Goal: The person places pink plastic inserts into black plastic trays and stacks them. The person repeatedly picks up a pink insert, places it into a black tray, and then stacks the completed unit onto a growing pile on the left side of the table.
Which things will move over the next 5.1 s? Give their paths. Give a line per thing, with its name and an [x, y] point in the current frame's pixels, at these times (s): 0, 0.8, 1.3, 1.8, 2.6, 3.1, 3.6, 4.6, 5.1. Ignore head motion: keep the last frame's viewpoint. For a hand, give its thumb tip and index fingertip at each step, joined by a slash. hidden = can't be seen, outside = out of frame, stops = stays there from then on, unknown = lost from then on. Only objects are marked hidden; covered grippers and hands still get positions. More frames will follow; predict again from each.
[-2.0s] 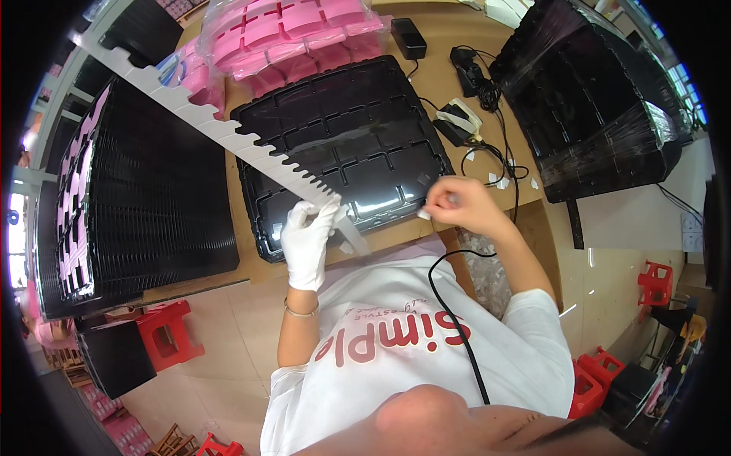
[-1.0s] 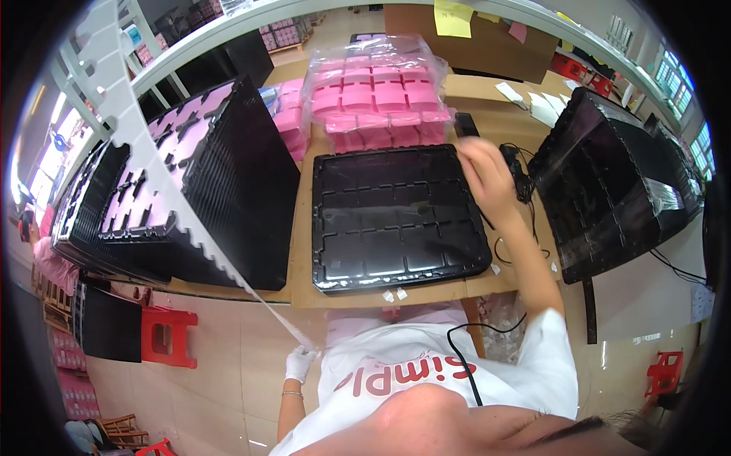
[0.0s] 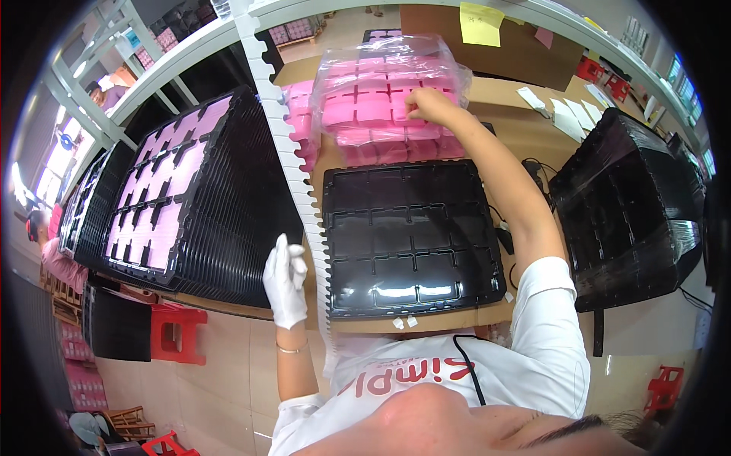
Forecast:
pink slotted insert sheet: [377, 103] [385, 102] [392, 106] [391, 131] [403, 233] [408, 234] [411, 233] [410, 229] [285, 194]
black plastic tray: [409, 237] [409, 237] [409, 237] [409, 237] [409, 237] [409, 237] [409, 237] [411, 236] [289, 205]
left hand: [280, 244]/[296, 250] [324, 132]/[368, 119] [330, 119]/[372, 107] [292, 164]/[326, 160] [342, 281]/[332, 297] [342, 278]/[332, 297] [331, 217]/[317, 208] [323, 292]/[314, 286] [129, 198]/[129, 178]
right hand: [409, 121]/[411, 113] [435, 95]/[438, 89] [453, 97]/[446, 95] [480, 169]/[470, 163] [477, 274]/[487, 277] [482, 272]/[494, 275] [492, 205]/[497, 200] [493, 280]/[503, 251] [527, 281]/[532, 246]

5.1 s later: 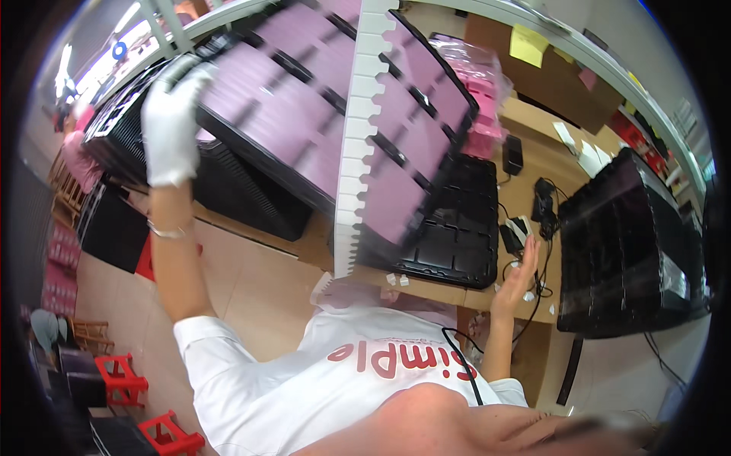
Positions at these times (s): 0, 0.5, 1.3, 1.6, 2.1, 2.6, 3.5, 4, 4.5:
long white strip of adhesive tabs: [354, 165] [354, 165] [354, 165] [356, 184] [319, 161] [388, 185] [357, 157] [358, 160] [345, 169]
pink slotted insert sheet: [337, 114] [207, 89] [220, 91] stops
black plastic tray: [337, 123] [211, 94] [222, 96] stops
left hand: [203, 76]/[207, 64] [130, 121]/[131, 118] [245, 125]/[253, 99] [344, 257]/[337, 239] [273, 178]/[334, 188] [327, 197]/[331, 194] [352, 222]/[355, 220] [350, 222]/[353, 224] [332, 209]/[334, 210]
right hand: [518, 266]/[529, 239] [495, 256]/[501, 234] [476, 242]/[478, 219] [424, 240]/[420, 223] [350, 253]/[349, 250] [362, 260]/[365, 252] [379, 151]/[381, 148] [376, 156]/[379, 154] [358, 253]/[361, 244]

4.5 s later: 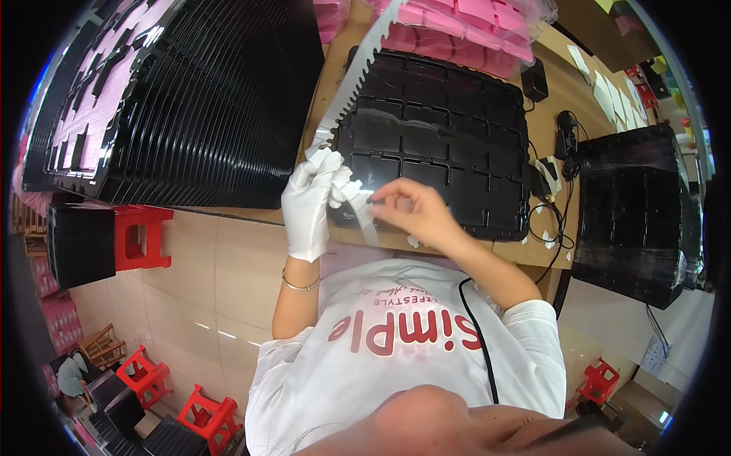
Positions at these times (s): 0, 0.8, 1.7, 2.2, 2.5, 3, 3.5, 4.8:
long white strip of adhesive tabs: [343, 100] [308, 125] [325, 121] [359, 114] [362, 102] [431, 98] [531, 103] [451, 25]
left hand: [332, 160]/[334, 159] [303, 195]/[306, 194] [326, 188]/[325, 185] [335, 176]/[337, 171] [361, 177]/[358, 176] [400, 158]/[398, 153] [464, 109]/[467, 108] [523, 63]/[522, 66]
right hand: [374, 214]/[375, 199] [366, 193]/[371, 185] [397, 196]/[391, 194] [389, 237]/[393, 233] [496, 109]/[497, 109] [521, 131]/[517, 123] [502, 179]/[502, 168] [506, 112]/[508, 118]

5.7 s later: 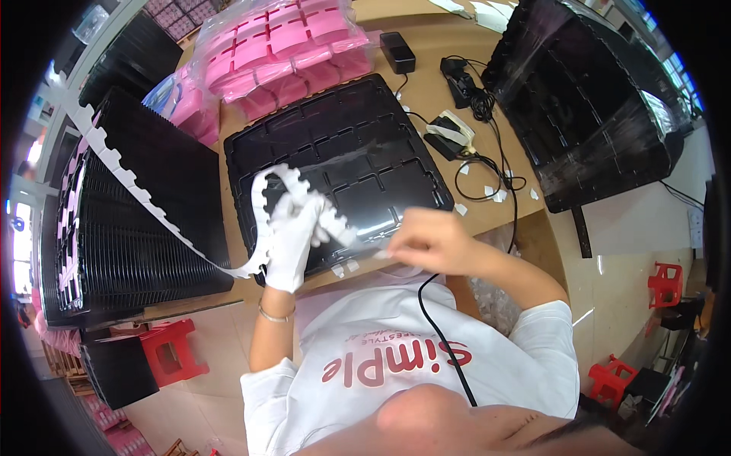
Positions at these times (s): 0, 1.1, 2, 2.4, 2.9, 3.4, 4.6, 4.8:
long white strip of adhesive tabs: [188, 245] [265, 179] [226, 179] stops
pink slotted insert sheet: [274, 34] [274, 34] [265, 36] [266, 46] [265, 48] [264, 48] [311, 138] [323, 166]
left hand: [318, 200]/[320, 199] [323, 304]/[322, 300] [217, 171]/[219, 173] [280, 86]/[274, 82] [282, 88]/[279, 86] [282, 87]/[278, 86] [254, 223]/[258, 244] [270, 247]/[270, 274]
right hand: [394, 244]/[394, 240] [519, 234]/[524, 234] [304, 24]/[301, 21] [290, 57]/[289, 52] [285, 50]/[287, 44] [289, 50]/[298, 43] [402, 161]/[409, 143] [416, 190]/[425, 164]

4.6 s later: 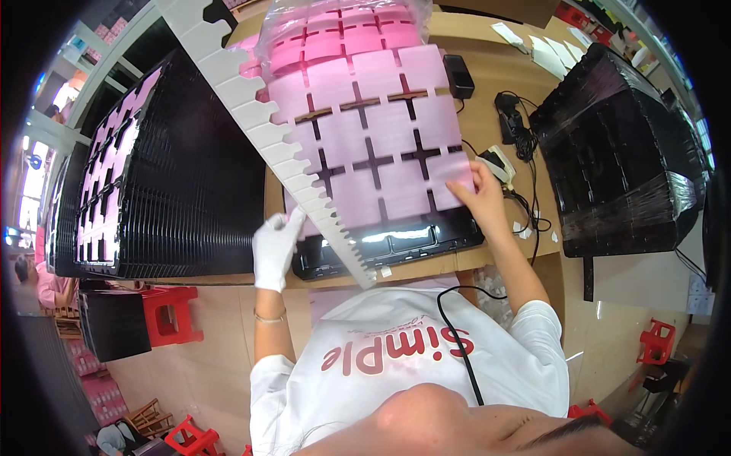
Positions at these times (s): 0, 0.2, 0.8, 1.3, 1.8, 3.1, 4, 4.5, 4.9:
pink slotted insert sheet: [368, 142] [373, 171] [377, 178] [376, 175] [376, 174] [114, 173] [108, 181] [143, 148] [103, 191]
black plastic tray: [383, 188] [383, 188] [383, 188] [383, 188] [378, 183] [116, 181] [115, 182] [149, 151] [107, 194]
left hand: [300, 213]/[299, 232] [312, 238]/[304, 263] [277, 198]/[255, 191] [310, 188]/[304, 165] [299, 248]/[290, 241] [66, 222]/[57, 220] [154, 89]/[161, 62] [106, 126]/[109, 132] [71, 150]/[71, 132]
right hand: [449, 184]/[458, 169] [455, 213]/[467, 190] [474, 160]/[479, 154] [432, 144]/[431, 121] [472, 224]/[473, 195] [468, 216]/[467, 184] [455, 213]/[447, 187] [461, 210]/[454, 188] [450, 202]/[437, 182]

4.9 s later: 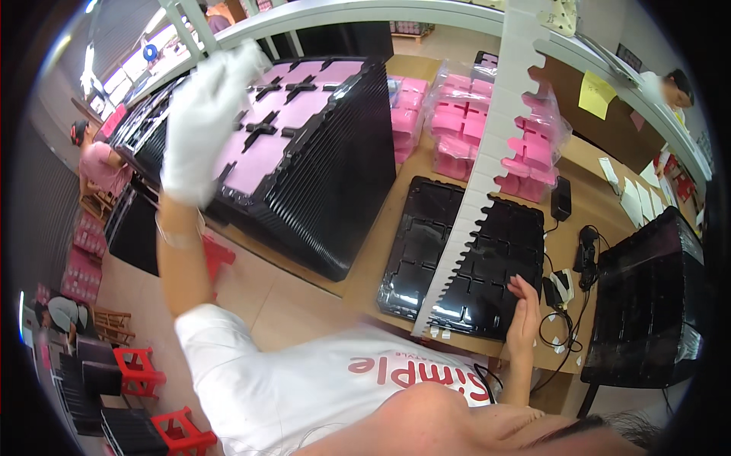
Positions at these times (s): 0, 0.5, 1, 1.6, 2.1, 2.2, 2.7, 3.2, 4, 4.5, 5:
long white strip of adhesive tabs: [480, 188] [428, 217] [415, 214] [392, 209] [414, 204] [395, 195] [419, 202] [401, 200] [382, 215] [391, 217] [429, 204]
left hand: [258, 75]/[260, 58] [406, 257]/[408, 257] [407, 278]/[410, 273] [408, 281]/[406, 275] [381, 258]/[380, 256] [384, 266]/[383, 263] [396, 274]/[394, 271] [389, 269]/[389, 266] [378, 285]/[376, 281] [386, 283]/[384, 278] [421, 264]/[420, 264]
right hand: [522, 297]/[518, 278] [431, 292]/[434, 274] [427, 264]/[430, 252] [414, 311]/[418, 302] [444, 212]/[445, 209] [433, 196]/[436, 196] [428, 196]/[430, 193] [442, 254]/[435, 251] [408, 288]/[413, 287] [427, 287]/[427, 285] [429, 301]/[430, 298]

